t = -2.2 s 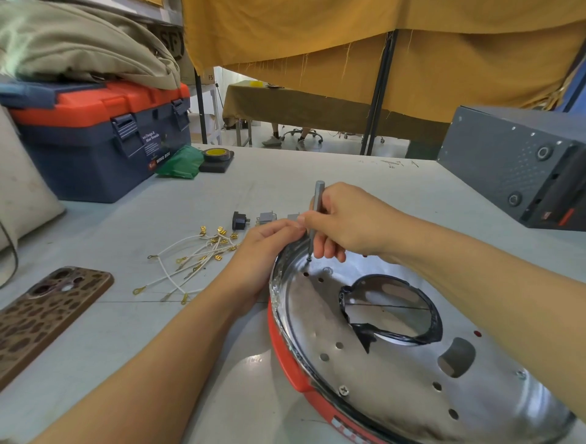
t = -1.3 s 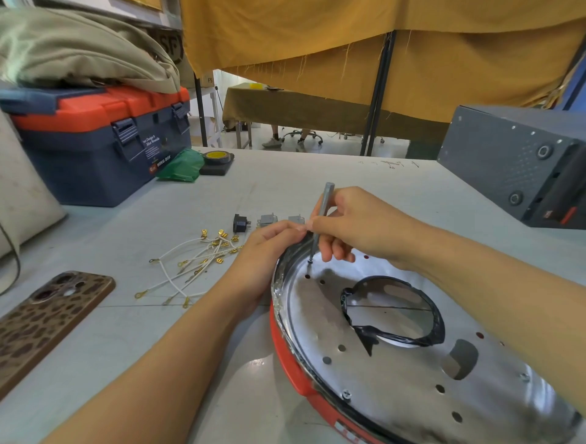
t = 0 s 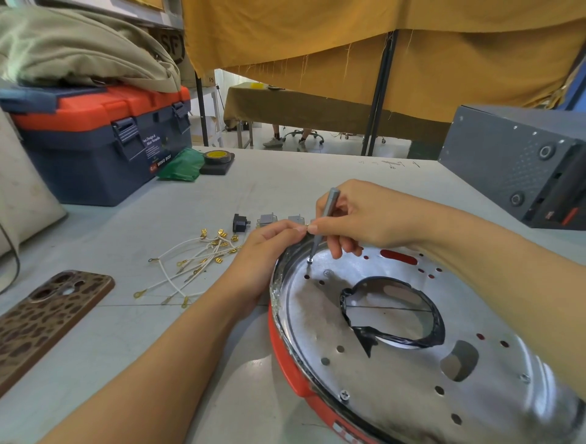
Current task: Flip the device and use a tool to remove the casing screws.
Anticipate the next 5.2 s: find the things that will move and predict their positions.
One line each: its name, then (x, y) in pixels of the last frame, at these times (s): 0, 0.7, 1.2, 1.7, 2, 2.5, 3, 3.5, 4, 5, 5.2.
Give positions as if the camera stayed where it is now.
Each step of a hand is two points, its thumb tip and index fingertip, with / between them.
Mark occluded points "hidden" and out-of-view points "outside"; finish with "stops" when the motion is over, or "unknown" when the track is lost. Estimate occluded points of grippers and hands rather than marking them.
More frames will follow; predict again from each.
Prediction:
right hand: (300, 222)/(323, 240) (300, 211)/(306, 226) (300, 205)/(322, 235) (306, 220)/(313, 229) (312, 220)/(311, 232) (309, 209)/(310, 230) (302, 210)/(306, 239) (310, 206)/(305, 237) (304, 204)/(309, 242) (308, 207)/(308, 235) (313, 211)/(309, 240)

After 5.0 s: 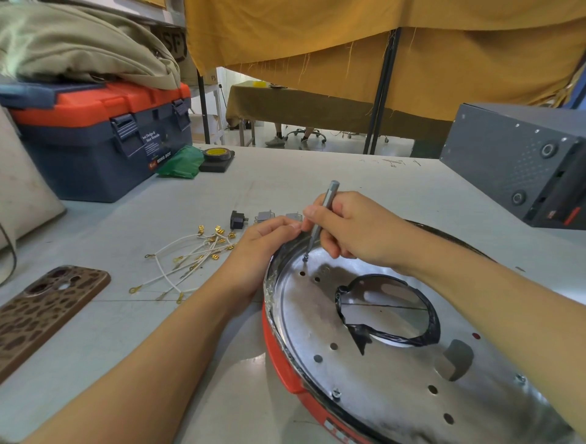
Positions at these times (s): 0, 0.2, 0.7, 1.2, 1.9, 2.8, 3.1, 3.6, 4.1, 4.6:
slim gray screwdriver: (320, 219) (322, 220) (324, 221) (322, 220) (323, 221) (323, 219) (325, 219) (327, 220) (332, 224) (332, 223)
left hand: (302, 225)/(312, 236) (303, 226)/(312, 236) (303, 226)/(315, 233) (301, 225)/(315, 234) (301, 226)/(315, 234) (302, 225)/(312, 236) (303, 225)/(313, 234) (301, 227)/(312, 224) (307, 235)/(313, 237) (301, 249)/(312, 248)
right hand: (304, 203)/(304, 232) (309, 208)/(305, 236) (304, 208)/(306, 236) (304, 204)/(306, 237) (301, 205)/(307, 241) (306, 203)/(306, 232) (306, 207)/(307, 235) (316, 211)/(312, 235) (305, 201)/(313, 240) (317, 221)/(315, 242)

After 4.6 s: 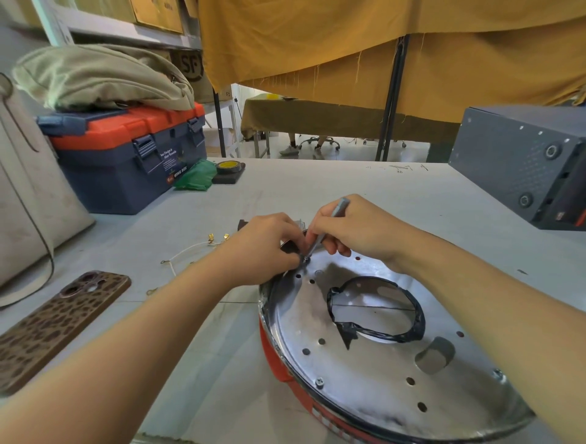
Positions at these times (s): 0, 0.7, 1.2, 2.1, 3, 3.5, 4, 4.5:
round red cooker base with metal plate: (396, 337) (396, 337) (396, 337) (393, 331) (389, 326) (394, 348) (395, 346) (399, 335)
slim gray screwdriver: (325, 229) (335, 203) (351, 188) (355, 265) (358, 268) (371, 277) (365, 271) (333, 230)
small silver screw: (300, 265) (306, 249) (259, 228) (247, 268) hidden hidden hidden hidden
left hand: (299, 253)/(309, 253) (307, 245)/(311, 247) (257, 227)/(260, 224) (235, 262)/(245, 257) (279, 275)/(287, 271) (307, 235)/(307, 245) (268, 268)/(280, 265) (291, 242)/(298, 254)
right hand: (311, 227)/(310, 247) (321, 170)/(313, 216) (311, 176)/(304, 198) (321, 273)/(315, 269) (341, 267)/(322, 262) (339, 288)/(317, 279) (336, 276)/(319, 275) (310, 209)/(302, 253)

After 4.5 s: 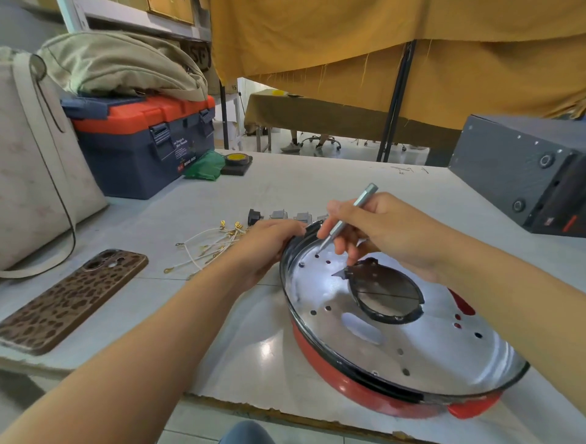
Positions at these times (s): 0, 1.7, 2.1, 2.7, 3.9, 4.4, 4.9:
slim gray screwdriver: (346, 219) (308, 221) stops
right hand: (326, 198)/(316, 238) (288, 209)/(305, 228) (296, 212)/(313, 236) (296, 217)/(302, 233) (294, 203)/(316, 240) (293, 213)/(312, 234) (307, 227)/(309, 236)

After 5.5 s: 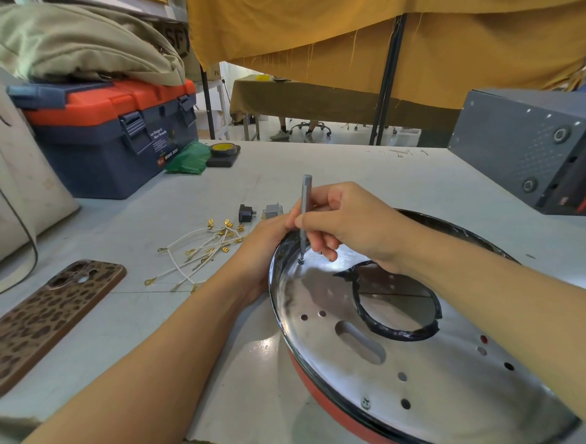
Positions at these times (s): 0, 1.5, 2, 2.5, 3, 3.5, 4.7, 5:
slim gray screwdriver: (304, 216) (317, 219) (323, 220) (323, 220) (324, 219) (328, 220) (331, 222) (332, 222)
left hand: (304, 206)/(316, 230) (307, 215)/(319, 233) (309, 219)/(322, 233) (308, 222)/(320, 235) (307, 221)/(319, 235) (310, 219)/(314, 218) (300, 252)/(313, 248) (304, 252)/(311, 247)
right hand: (293, 218)/(289, 228) (297, 201)/(304, 230) (304, 204)/(310, 231) (309, 210)/(309, 232) (312, 209)/(310, 231) (303, 195)/(309, 235) (310, 214)/(316, 232) (302, 201)/(314, 237)

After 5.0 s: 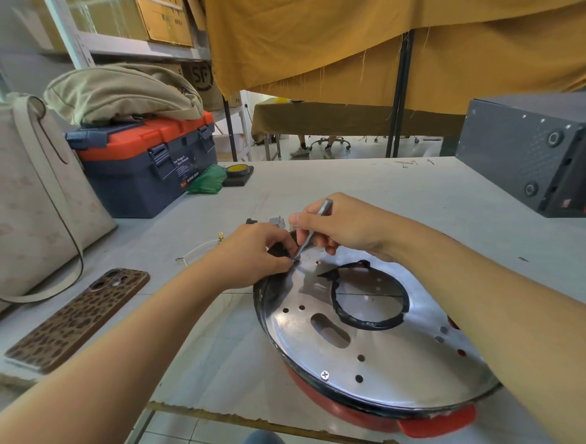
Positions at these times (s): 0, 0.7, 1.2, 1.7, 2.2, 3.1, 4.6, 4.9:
round red cooker base with metal plate: (380, 322) (380, 322) (380, 322) (377, 319) (377, 319) (370, 313) (382, 320) (388, 315)
slim gray screwdriver: (312, 230) (319, 195) (320, 214) (327, 261) (329, 259) (334, 253) (308, 242) (302, 253)
small silver screw: (294, 263) (294, 249) (244, 236) (249, 263) (251, 263) hidden hidden hidden
left hand: (293, 257)/(300, 253) (293, 244)/(296, 247) (239, 235)/(247, 235) (238, 255)/(250, 254) (235, 255)/(247, 248) (265, 259)/(281, 265) (289, 241)/(292, 247) (293, 239)/(300, 247)
right hand: (286, 213)/(297, 243) (303, 170)/(304, 203) (285, 216)/(289, 236) (296, 260)/(299, 271) (298, 259)/(301, 273) (316, 258)/(301, 266) (288, 236)/(292, 260) (286, 249)/(287, 268)

